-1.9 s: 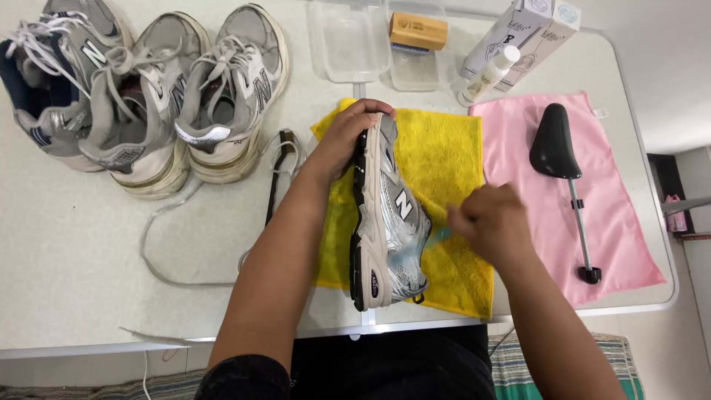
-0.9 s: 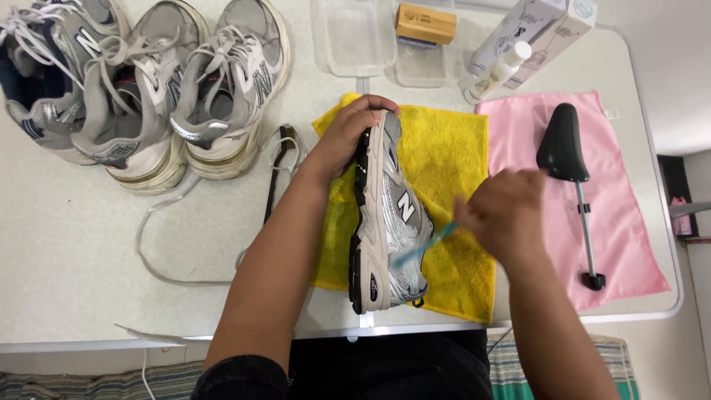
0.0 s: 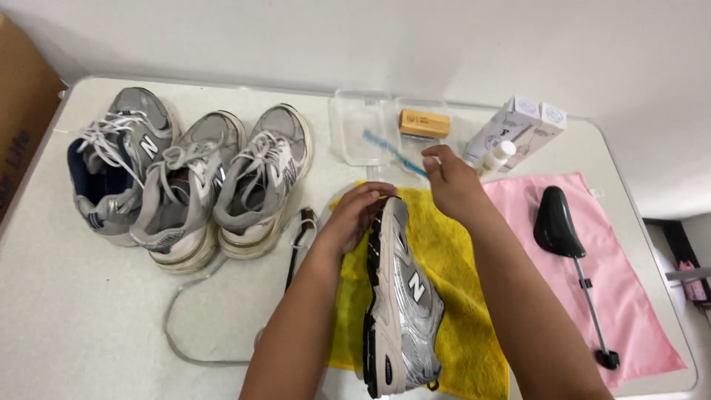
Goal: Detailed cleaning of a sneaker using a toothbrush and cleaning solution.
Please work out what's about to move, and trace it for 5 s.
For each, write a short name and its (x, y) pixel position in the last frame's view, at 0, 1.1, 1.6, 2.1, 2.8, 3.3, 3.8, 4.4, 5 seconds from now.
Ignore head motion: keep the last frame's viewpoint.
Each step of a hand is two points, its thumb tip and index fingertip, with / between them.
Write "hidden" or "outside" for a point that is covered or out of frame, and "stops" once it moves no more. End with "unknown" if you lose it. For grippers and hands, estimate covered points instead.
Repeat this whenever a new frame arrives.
blue toothbrush: (408, 162) (375, 128) (382, 146) (386, 150) (417, 151) (438, 165) (459, 339) (458, 298) (450, 307)
left hand: (378, 192)/(390, 184) (382, 193)/(394, 182) (382, 193)/(394, 182) (381, 195)/(394, 183) (381, 194)/(393, 182) (383, 200)/(396, 192) (393, 202)/(401, 190) (394, 203)/(403, 194) (397, 202)/(406, 196)
right hand: (430, 160)/(425, 155) (397, 139)/(384, 130) (408, 144)/(394, 142) (411, 146)/(400, 145) (441, 152)/(436, 147) (465, 175)/(461, 165) (475, 295)/(484, 322) (474, 269)/(478, 284) (462, 268)/(481, 289)

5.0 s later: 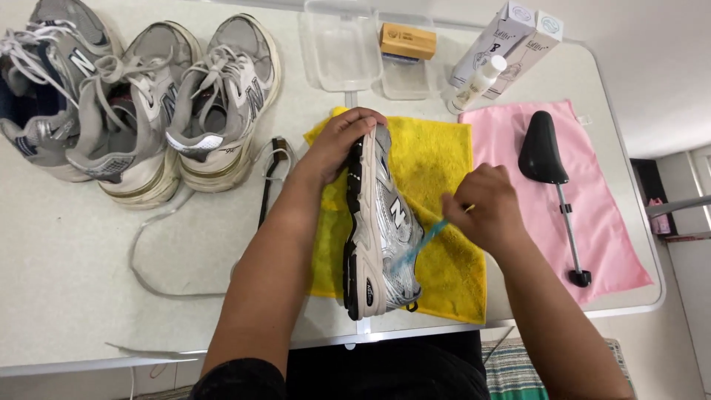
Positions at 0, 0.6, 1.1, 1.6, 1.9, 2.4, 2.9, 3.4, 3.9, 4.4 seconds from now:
blue toothbrush: (431, 234) (422, 252) (429, 223) (439, 274) (446, 271) (445, 268) (436, 265) (437, 247) (440, 256) (441, 249)
right hand: (444, 195)/(462, 215) (432, 205)/(451, 221) (449, 183)/(468, 206) (456, 233)/(473, 254) (467, 230)/(478, 253) (457, 220)/(475, 245) (438, 222)/(455, 244) (440, 207)/(452, 224) (445, 220)/(458, 235) (453, 216)/(465, 232)

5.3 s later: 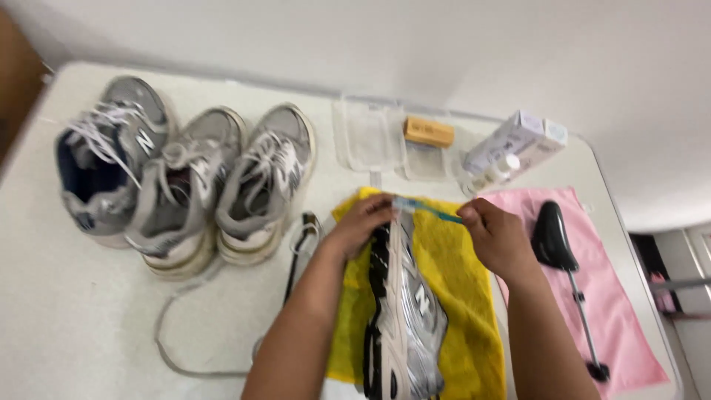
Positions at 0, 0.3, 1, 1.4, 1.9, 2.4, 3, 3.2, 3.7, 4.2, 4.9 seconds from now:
silver New Balance sneaker without laces: (403, 306) (407, 301) (404, 303) (404, 307) (403, 307) (405, 305) (402, 307) (402, 307) (403, 304) (404, 305) (405, 289)
blue toothbrush: (441, 214) (408, 135) (399, 146) (425, 153) (479, 240) (460, 302) (459, 296) (455, 301) (445, 330) (457, 316) (454, 297)
left hand: (399, 214)/(402, 202) (402, 214)/(409, 204) (402, 212)/(409, 201) (401, 212)/(409, 200) (397, 210)/(406, 200) (400, 212)/(409, 202) (401, 214)/(411, 204) (402, 215)/(413, 204) (401, 213)/(410, 203) (409, 248)/(415, 215) (400, 199)/(407, 190)
right hand: (462, 208)/(463, 216) (427, 152)/(421, 141) (431, 157)/(412, 152) (461, 168)/(442, 161) (504, 244)/(494, 252) (480, 281)/(487, 298) (479, 267)/(489, 287) (470, 269)/(480, 289) (453, 291)/(466, 308) (467, 281)/(471, 302) (475, 272)/(484, 291)

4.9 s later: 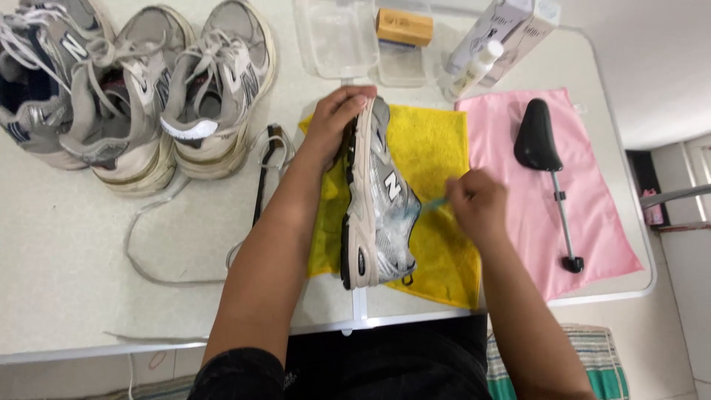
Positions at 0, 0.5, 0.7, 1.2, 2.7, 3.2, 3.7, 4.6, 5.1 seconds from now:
blue toothbrush: (431, 206) (442, 209) (444, 194) (432, 197) (423, 228) (452, 171) (375, 33) (364, 64) (398, 68)
left hand: (366, 97)/(375, 89) (379, 124)/(380, 97) (376, 125)/(378, 97) (373, 126)/(380, 99) (357, 120)/(374, 99) (361, 119)/(376, 97) (363, 102)/(375, 95) stops
right hand: (452, 179)/(462, 197) (466, 187)/(470, 204) (467, 170)/(473, 193) (450, 172)/(457, 196) (440, 194)/(448, 215) (479, 162)/(459, 174) (399, 45)/(393, 39) (396, 59)/(391, 60) (432, 74)/(423, 68)

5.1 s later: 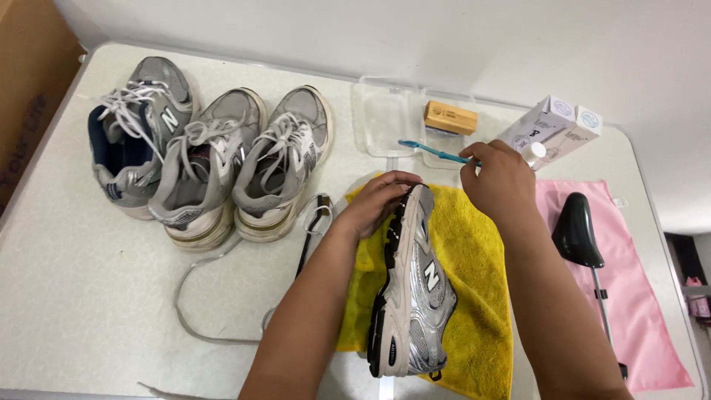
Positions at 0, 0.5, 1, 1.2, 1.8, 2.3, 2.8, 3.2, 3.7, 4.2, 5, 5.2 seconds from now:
blue toothbrush: (442, 154) (453, 302) (452, 282) (451, 262) (452, 261) (455, 258) (444, 271) (451, 256) (443, 260) (452, 252) (458, 282) (461, 318)
left hand: (407, 189)/(419, 178) (414, 200)/(424, 178) stops
right hand: (475, 165)/(466, 157) (467, 267)/(472, 286) (470, 257)/(472, 272) (478, 238)/(479, 261) (470, 241)/(481, 262) (474, 238)/(482, 259) (459, 245)/(467, 266) (471, 233)/(474, 256) (464, 238)/(468, 264) (477, 230)/(479, 259) (480, 251)/(503, 274) (470, 270)/(495, 292)

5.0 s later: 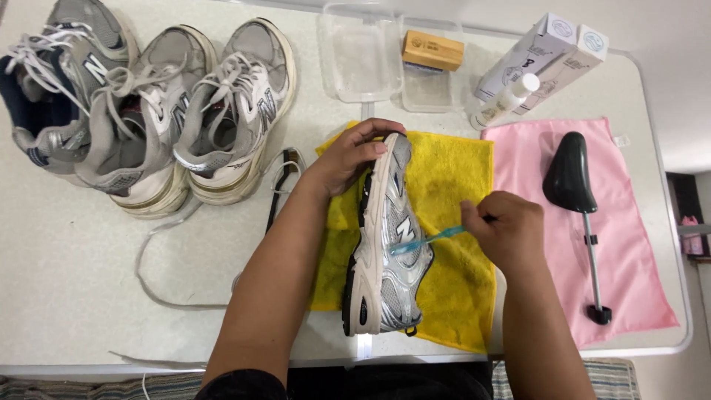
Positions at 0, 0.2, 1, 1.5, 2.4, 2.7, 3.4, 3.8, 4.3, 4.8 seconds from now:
blue toothbrush: (438, 236) (440, 273) (427, 265) (419, 256) (396, 53) (390, 37) (393, 53) (402, 66) (485, 173) (447, 264)
right hand: (461, 202)/(486, 226) (450, 223)/(476, 245) (416, 229)/(447, 235) (425, 208)/(455, 221) (418, 78)/(414, 53) (414, 63)/(406, 54) (425, 75)/(424, 80) (433, 84)/(431, 91) (513, 175)/(524, 210) (467, 258)/(469, 267)

